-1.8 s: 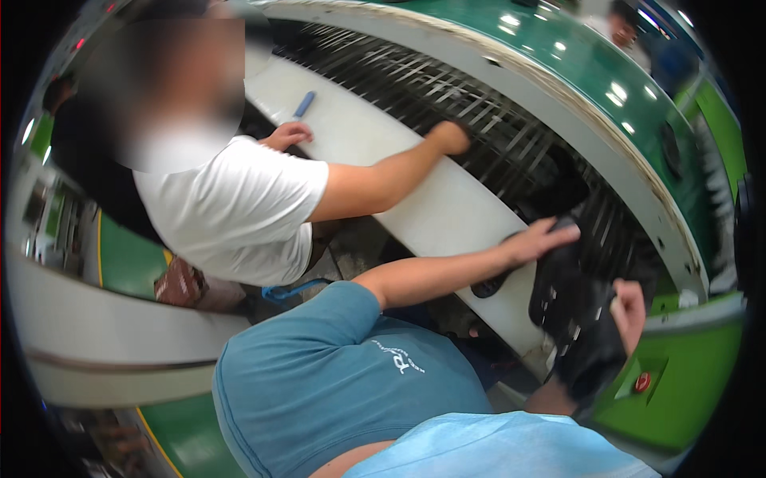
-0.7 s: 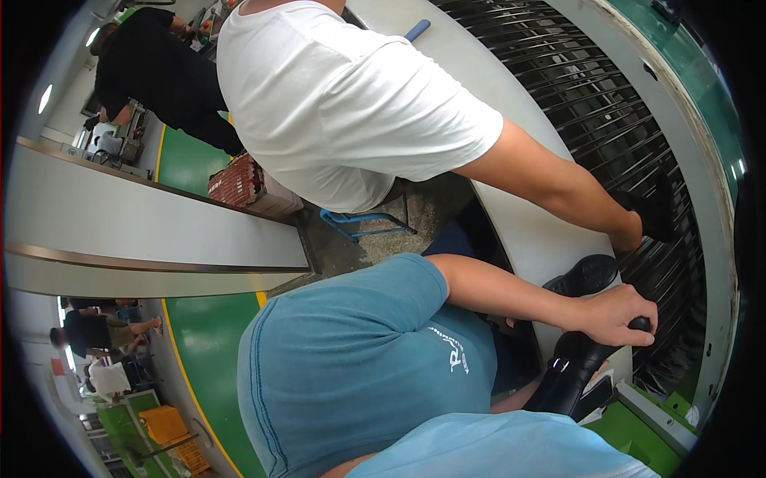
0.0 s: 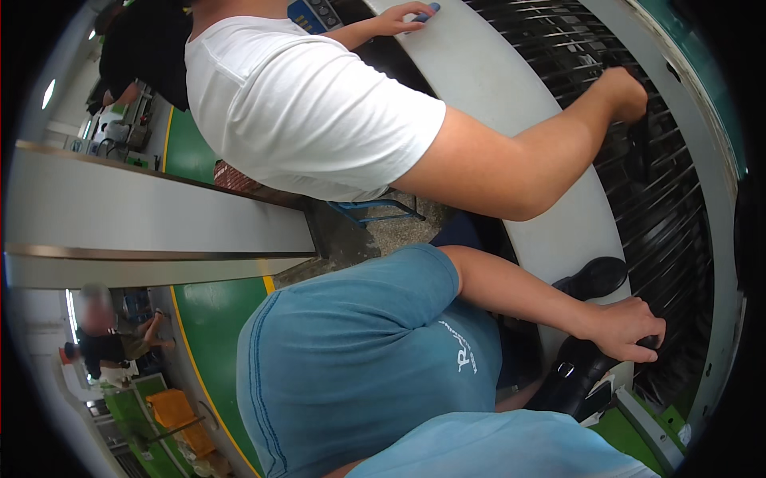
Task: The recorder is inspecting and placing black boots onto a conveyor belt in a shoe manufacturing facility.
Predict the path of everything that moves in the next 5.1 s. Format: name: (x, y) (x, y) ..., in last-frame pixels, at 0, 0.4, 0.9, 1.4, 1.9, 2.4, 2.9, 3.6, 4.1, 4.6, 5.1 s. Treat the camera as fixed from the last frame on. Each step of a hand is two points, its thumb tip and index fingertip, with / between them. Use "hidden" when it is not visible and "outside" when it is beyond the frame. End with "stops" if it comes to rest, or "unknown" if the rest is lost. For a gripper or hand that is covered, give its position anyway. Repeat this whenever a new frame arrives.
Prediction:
tall black buckled boot: (574, 373) (595, 355) (583, 365) (568, 368) (576, 389) (544, 392) (536, 373) (537, 381) (530, 377) (534, 385) (527, 390)
black rubber boot sole: (591, 281) (591, 281) (591, 281) (591, 281) (584, 278) (584, 283) (594, 305) (604, 309) (597, 295) (609, 302) (603, 333)
left hand: (645, 359)/(644, 346) (662, 318)/(658, 310) (661, 336)/(667, 318) (649, 331)/(655, 322) (626, 254)/(619, 245) (624, 271)/(627, 261) (629, 296)/(647, 281) (614, 329)/(642, 302) (614, 329)/(642, 302) (620, 340)/(649, 315) (603, 339)/(633, 312)
right hand: (593, 370)/(603, 361) (592, 353)/(603, 346) (569, 320)/(575, 309) (560, 317)/(585, 327) (579, 335)/(594, 335) (555, 330)/(587, 350) (535, 321)/(585, 342) unknown

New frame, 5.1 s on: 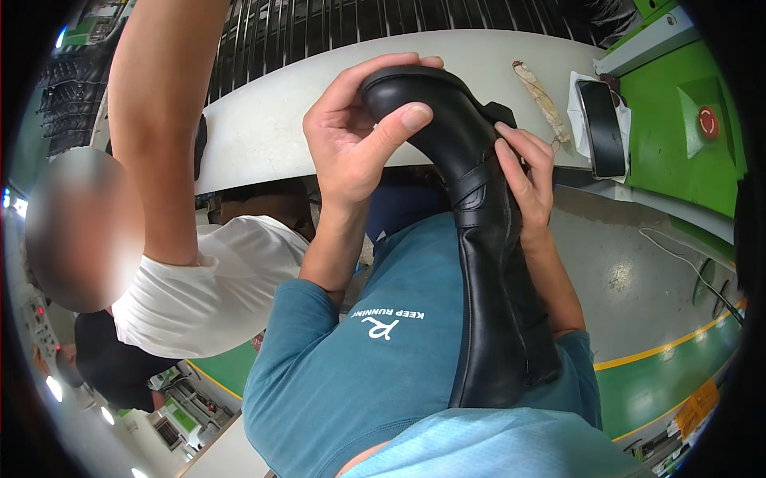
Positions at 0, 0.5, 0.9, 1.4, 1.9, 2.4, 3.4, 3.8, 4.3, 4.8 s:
tall black buckled boot: (485, 221) (482, 233) (486, 233) (497, 88) (447, 106) (450, 107) (454, 90) (394, 37) (386, 59) (376, 57)
black rubber boot sole: (464, 91) (445, 109) (447, 123) (481, 189) (456, 166) (461, 157) (478, 154) (480, 124) (486, 67) (468, 63)
left hand: (430, 108)/(409, 56) (430, 159)/(414, 81) (425, 163)/(417, 118) (419, 193)/(412, 137) (434, 183)/(419, 148) (445, 176)/(434, 148) (461, 161)/(443, 148) (489, 90)/(482, 23) (441, 74)/(413, 22) (434, 62)/(398, 24)
right hand: (478, 182)/(493, 137) (481, 195)/(476, 150) (495, 195)/(473, 155) (523, 126)/(521, 110) (462, 178)/(442, 144) (463, 163)/(464, 142) (480, 89)/(484, 66) (463, 94)/(458, 11) (504, 4)/outside (478, 1)/outside

